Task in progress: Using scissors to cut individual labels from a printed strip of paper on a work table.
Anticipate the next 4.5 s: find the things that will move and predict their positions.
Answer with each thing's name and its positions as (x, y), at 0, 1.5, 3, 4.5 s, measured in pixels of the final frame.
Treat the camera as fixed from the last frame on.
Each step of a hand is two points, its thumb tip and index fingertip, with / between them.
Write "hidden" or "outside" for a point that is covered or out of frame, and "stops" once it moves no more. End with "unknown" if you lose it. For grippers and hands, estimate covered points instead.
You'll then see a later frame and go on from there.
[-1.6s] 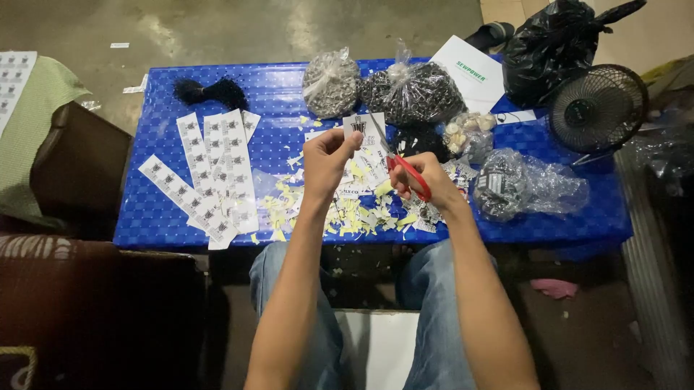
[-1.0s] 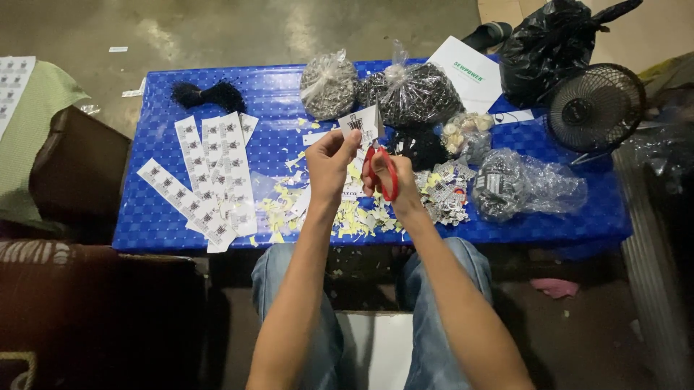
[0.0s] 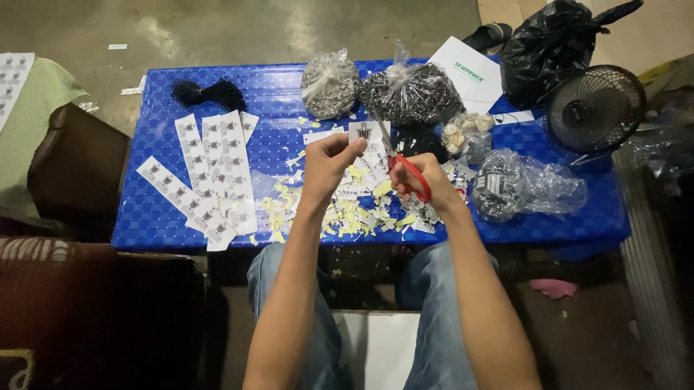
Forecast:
red-handled scissors: (397, 160) (415, 138) (373, 158) (410, 140)
small printed paper label: (368, 134) (380, 139) (354, 130) (375, 141)
left hand: (366, 141)/(363, 144) (378, 141)/(380, 146) (348, 128)/(353, 135) (369, 137)/(369, 136)
right hand: (389, 166)/(394, 186) (387, 142)/(390, 147) (360, 166)/(364, 179) (383, 142)/(385, 145)

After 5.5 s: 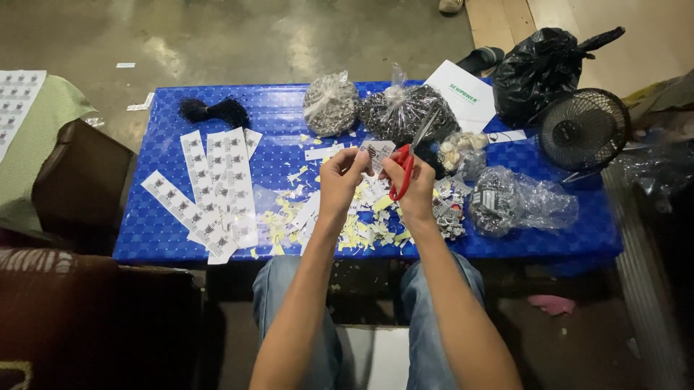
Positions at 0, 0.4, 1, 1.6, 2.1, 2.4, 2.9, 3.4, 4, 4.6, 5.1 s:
red-handled scissors: (410, 153) (415, 154) (414, 152) (408, 158) (373, 172) stops
small printed paper label: (377, 154) (379, 154) (377, 151) (361, 144) stops
left hand: (366, 152)/(370, 154) (376, 157)/(377, 159) (375, 155)/(374, 156) (366, 154)/(364, 160) (366, 150)/(363, 157) (368, 150)/(367, 159) (372, 150)/(373, 162) (370, 151)/(371, 164) stops
right hand: (381, 156)/(383, 161) (386, 153)/(388, 157) (384, 156)/(386, 158) (377, 158)/(378, 164) (352, 180)/(352, 186) (351, 179)/(353, 191) (363, 172)/(357, 188) (361, 175)/(362, 195) stops

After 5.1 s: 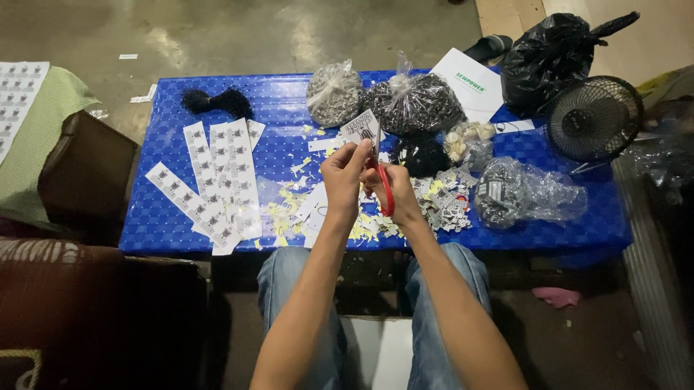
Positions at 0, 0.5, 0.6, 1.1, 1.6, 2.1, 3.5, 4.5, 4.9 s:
small printed paper label: (362, 130) (362, 130) (362, 131) (363, 131) (365, 134) (365, 136) (360, 140) (378, 142) (380, 141)
left hand: (369, 142)/(372, 158) (371, 141)/(374, 158) (369, 141)/(372, 157) (372, 142)/(373, 156) (373, 145)/(371, 158) (371, 147)/(368, 158) (359, 138)/(361, 152) (379, 143)/(378, 144) (380, 144)/(381, 147)
right hand: (360, 165)/(362, 188) (361, 165)/(363, 192) (364, 165)/(363, 193) (368, 168)/(372, 196) (375, 175)/(379, 200) (377, 177)/(382, 201) (369, 176)/(384, 202) (391, 167)/(363, 186) (386, 161)/(370, 189)

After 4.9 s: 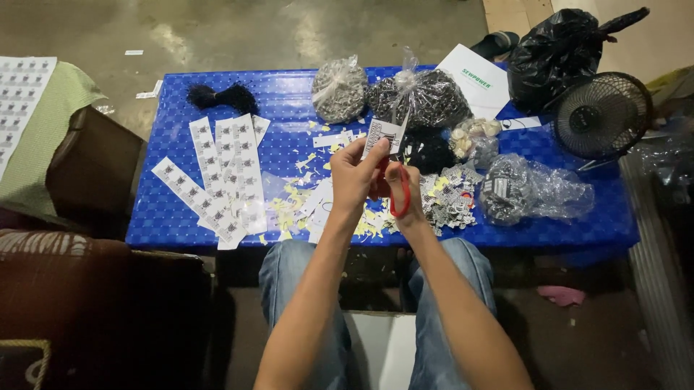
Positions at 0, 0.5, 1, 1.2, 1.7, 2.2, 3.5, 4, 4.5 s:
red-handled scissors: (396, 161) (396, 158) (404, 153) (428, 144) (429, 142) (404, 165) (396, 167) (395, 166) (390, 168)
left hand: (385, 140)/(385, 143) (384, 140)/(386, 143) (379, 140)/(378, 142) (389, 150)/(390, 149) (391, 145)/(395, 149) (370, 135)/(378, 141) (382, 138)/(388, 142) (381, 138)/(389, 142) (374, 134)/(381, 140)
right hand: (390, 157)/(374, 185) (387, 158)/(374, 188) (389, 151)/(383, 179) (401, 140)/(400, 161) (397, 146)/(397, 159) (382, 173)/(379, 169) (380, 164)/(379, 192) (380, 167)/(384, 196) (372, 170)/(382, 198)

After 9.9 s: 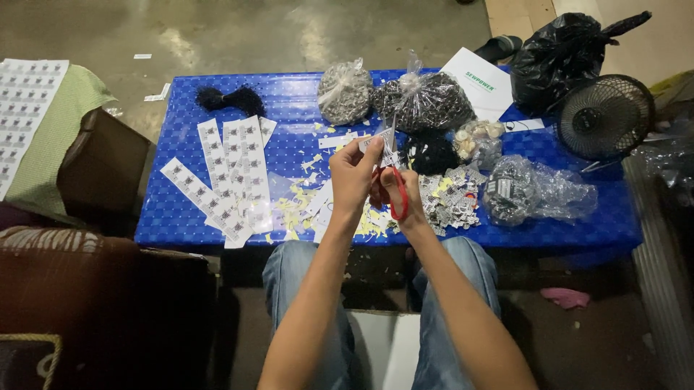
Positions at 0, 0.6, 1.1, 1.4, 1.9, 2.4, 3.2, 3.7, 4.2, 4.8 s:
red-handled scissors: (391, 167) (390, 168) (394, 166) (393, 167) (413, 158) (405, 170) stops
small printed paper label: (381, 145) (388, 148) (394, 148) (393, 148) (395, 149) (393, 154) (394, 157) (393, 158) (396, 155) (385, 155)
left hand: (379, 140)/(383, 142) (380, 139)/(383, 142) (384, 142)/(388, 143) (385, 142)/(389, 144) (385, 140)/(389, 143) (385, 144)/(393, 150) (396, 148)/(399, 151) (397, 147)/(399, 152) (396, 145)/(398, 150) (392, 144)/(391, 149)
right hand: (380, 167)/(375, 195) (379, 163)/(374, 196) (388, 163)/(375, 193) (385, 162)/(375, 195) (400, 149)/(386, 179) (382, 178)/(387, 188) (385, 180)/(394, 199) (389, 180)/(396, 204) (395, 166)/(393, 205) (401, 174)/(400, 202)

